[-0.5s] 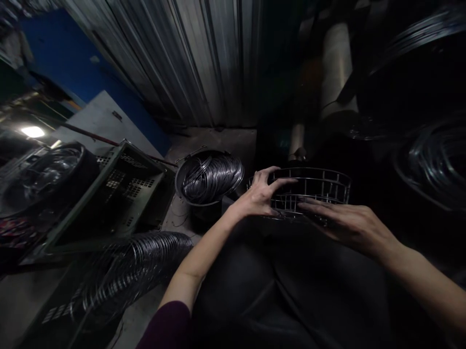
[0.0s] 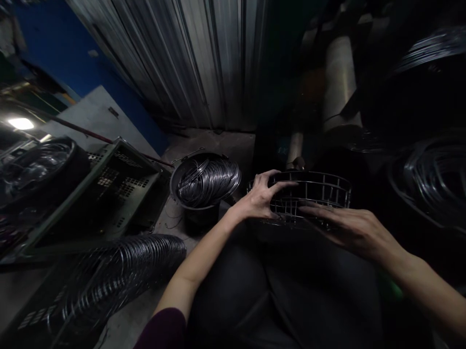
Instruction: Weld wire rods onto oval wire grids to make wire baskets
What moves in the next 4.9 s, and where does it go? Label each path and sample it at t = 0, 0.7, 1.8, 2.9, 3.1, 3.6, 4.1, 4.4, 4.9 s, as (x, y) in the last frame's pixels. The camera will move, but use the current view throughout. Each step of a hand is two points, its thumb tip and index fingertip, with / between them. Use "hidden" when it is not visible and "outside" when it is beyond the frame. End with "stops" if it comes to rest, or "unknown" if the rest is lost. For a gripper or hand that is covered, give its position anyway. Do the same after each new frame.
oval wire basket: (300, 199) (292, 192) (290, 177) (285, 192) (285, 200) (299, 202) (305, 202) (306, 195) (303, 194)
short wire rod: hidden hidden hidden hidden (300, 220) (292, 207) (296, 206) (297, 198) (296, 197)
left hand: (288, 224)/(294, 182) (280, 207)/(289, 172) (277, 182)/(286, 148) (261, 205)/(251, 166) (265, 218)/(269, 186) (279, 216)/(286, 184) (282, 216)/(291, 182) (282, 210)/(292, 176) (285, 207)/(291, 171)
right hand: (312, 220)/(302, 207) (310, 208)/(305, 195) (319, 172)/(322, 170) (353, 270)/(350, 255) (311, 236)/(312, 228) (307, 217)/(296, 204) (314, 213)/(301, 204) (314, 203)/(302, 196) (312, 200)/(301, 190)

